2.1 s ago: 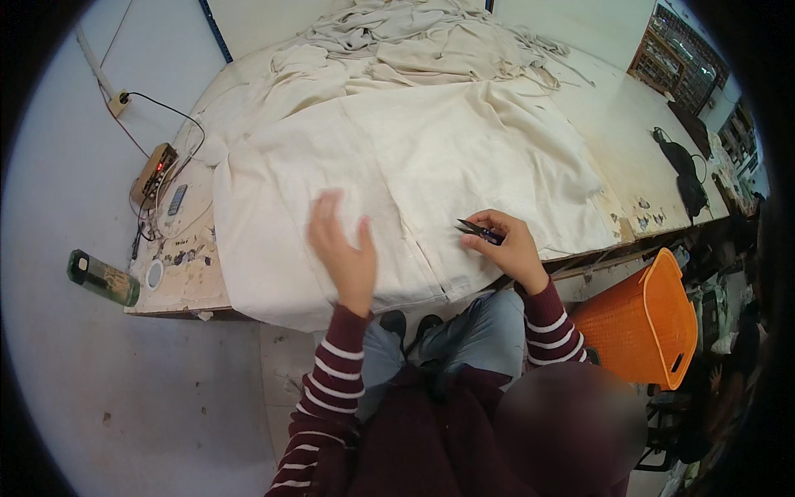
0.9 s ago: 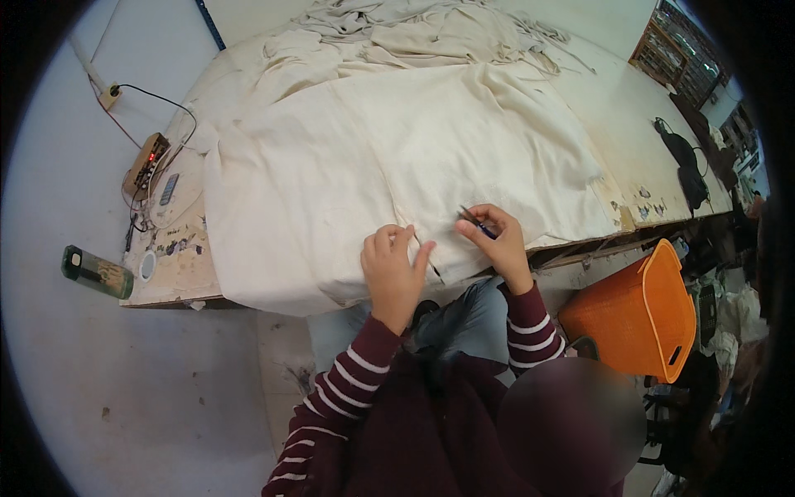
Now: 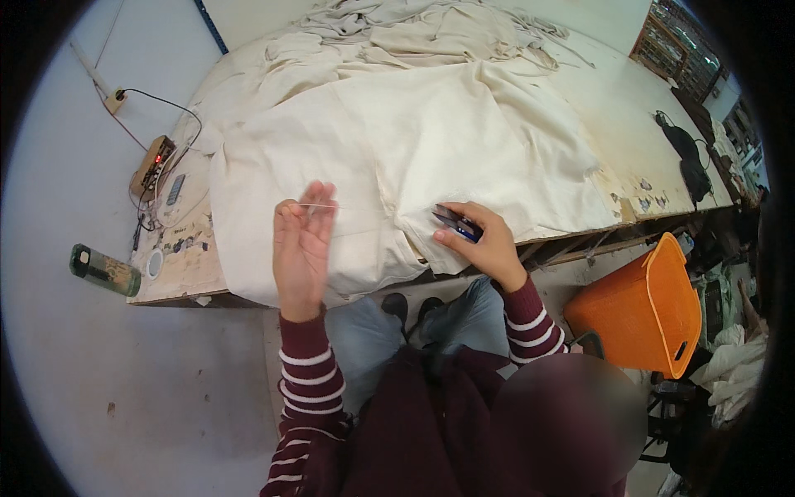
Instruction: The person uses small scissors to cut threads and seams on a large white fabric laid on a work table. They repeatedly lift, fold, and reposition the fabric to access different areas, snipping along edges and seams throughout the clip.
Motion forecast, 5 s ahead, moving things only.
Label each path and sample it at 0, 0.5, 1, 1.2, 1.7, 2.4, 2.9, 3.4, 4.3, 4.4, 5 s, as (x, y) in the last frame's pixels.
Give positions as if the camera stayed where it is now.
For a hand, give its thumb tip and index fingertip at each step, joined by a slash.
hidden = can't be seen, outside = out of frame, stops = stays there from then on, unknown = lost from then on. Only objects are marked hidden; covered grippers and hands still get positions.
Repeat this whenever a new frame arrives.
small dark thread scissors: (458, 224) (431, 208) (450, 267) (458, 277) (477, 296) (594, 256) (502, 277) (455, 277) (477, 262) (486, 260) (478, 273)
large white fabric: (400, 176) (396, 178) (396, 179) (397, 181) (401, 186) (403, 179) (406, 181) (397, 185) (394, 197) stops
left hand: (282, 212)/(295, 211) (292, 214)/(304, 206) (425, 259)/(426, 235) (426, 258)/(425, 233) (425, 258)/(425, 234) (426, 254)/(427, 233) (438, 287)/(443, 271) (419, 280)/(419, 276) (436, 287)/(403, 276) (435, 285)/(402, 279) (434, 283)/(420, 274)
right hand: (435, 230)/(442, 207) (419, 218)/(426, 204) (448, 274)/(447, 249) (452, 273)/(454, 259) (456, 296)/(458, 287) (577, 244)/(577, 248) (472, 274)/(494, 266) (439, 275)/(435, 260) (446, 270)/(448, 243) (457, 266)/(464, 236) (456, 282)/(467, 262)

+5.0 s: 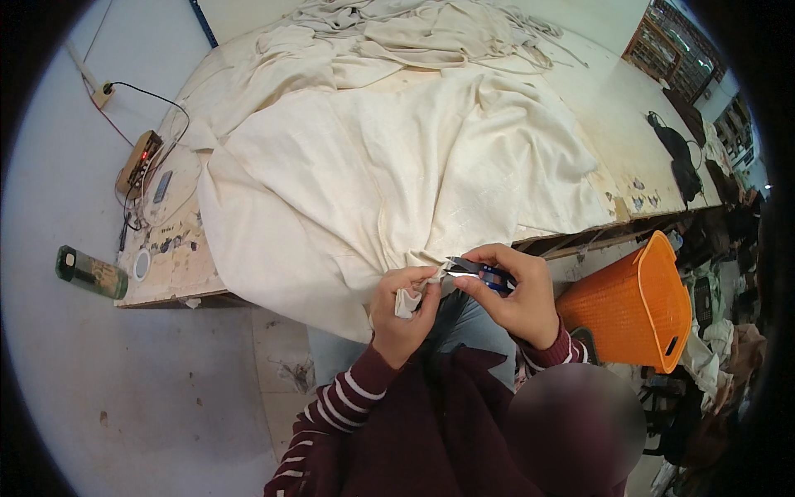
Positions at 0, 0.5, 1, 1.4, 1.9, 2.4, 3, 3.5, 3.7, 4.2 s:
small dark thread scissors: (481, 272) (475, 284) (451, 297) (498, 259) (521, 230) (419, 240) (475, 234) (529, 216) (580, 223) (559, 243)
large white fabric: (395, 189) (390, 191) (392, 193) (393, 191) (393, 180) (391, 175) (395, 177) (397, 175) (398, 171) (402, 177)
left hand: (434, 283)/(421, 274) (434, 283)/(420, 267) (442, 292)/(428, 269) (418, 285)/(403, 286) (290, 262)/(278, 267) (346, 237)/(334, 209) (300, 228)/(298, 218) (296, 230)/(293, 219) (298, 232)/(296, 220) (298, 236)/(296, 224)
right hand: (459, 281)/(469, 261) (450, 289)/(458, 273) (428, 301)/(435, 284) (479, 256)/(484, 250) (493, 225)/(497, 211) (406, 246)/(398, 222) (458, 234)/(465, 216) (523, 214)/(530, 203) (557, 206)/(558, 207) (550, 241)/(555, 240)

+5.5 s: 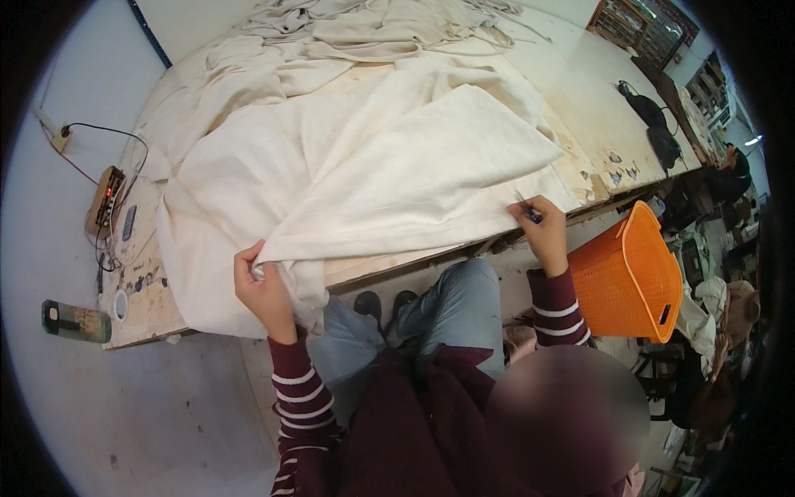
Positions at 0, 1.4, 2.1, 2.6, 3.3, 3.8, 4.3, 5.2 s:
small dark thread scissors: (528, 209) (479, 215) (444, 144) (456, 255) (449, 253) (456, 254) (452, 255) (462, 244)
left hand: (265, 261)/(262, 248) (346, 245)/(330, 212) (404, 251)/(399, 218) (405, 267)/(400, 249) stops
right hand: (517, 204)/(526, 199) (462, 213)/(469, 187) (434, 145)/(439, 119) (435, 267)/(432, 243) (436, 263)/(447, 246) (446, 261)/(452, 248) (446, 263)/(450, 251) (450, 256)/(448, 236)

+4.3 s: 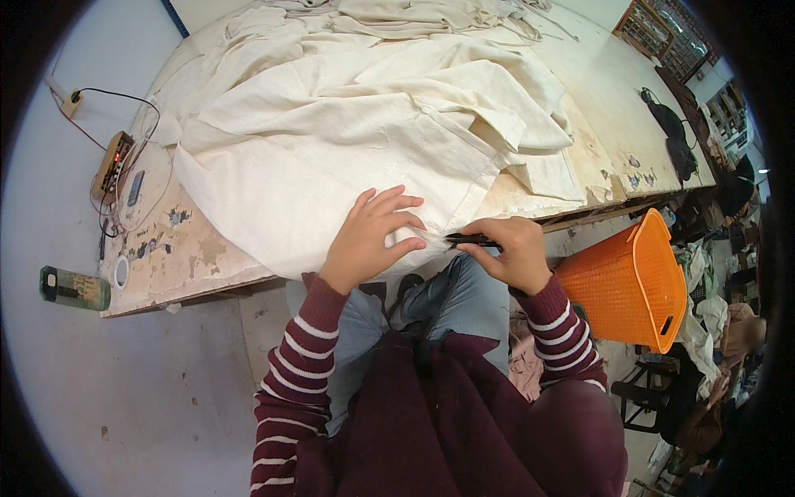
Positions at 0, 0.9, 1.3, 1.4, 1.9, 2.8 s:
small dark thread scissors: (471, 239) (482, 229) (473, 236) (489, 213) (459, 258) (622, 270)
large white fabric: (373, 151) (371, 151) (378, 152) (380, 163) (375, 170) (390, 170)
right hand: (464, 246)/(469, 234) (468, 239)/(468, 219) (466, 237)/(460, 219) (463, 219)/(462, 198) (442, 267)/(452, 247) (585, 262)/(587, 240)

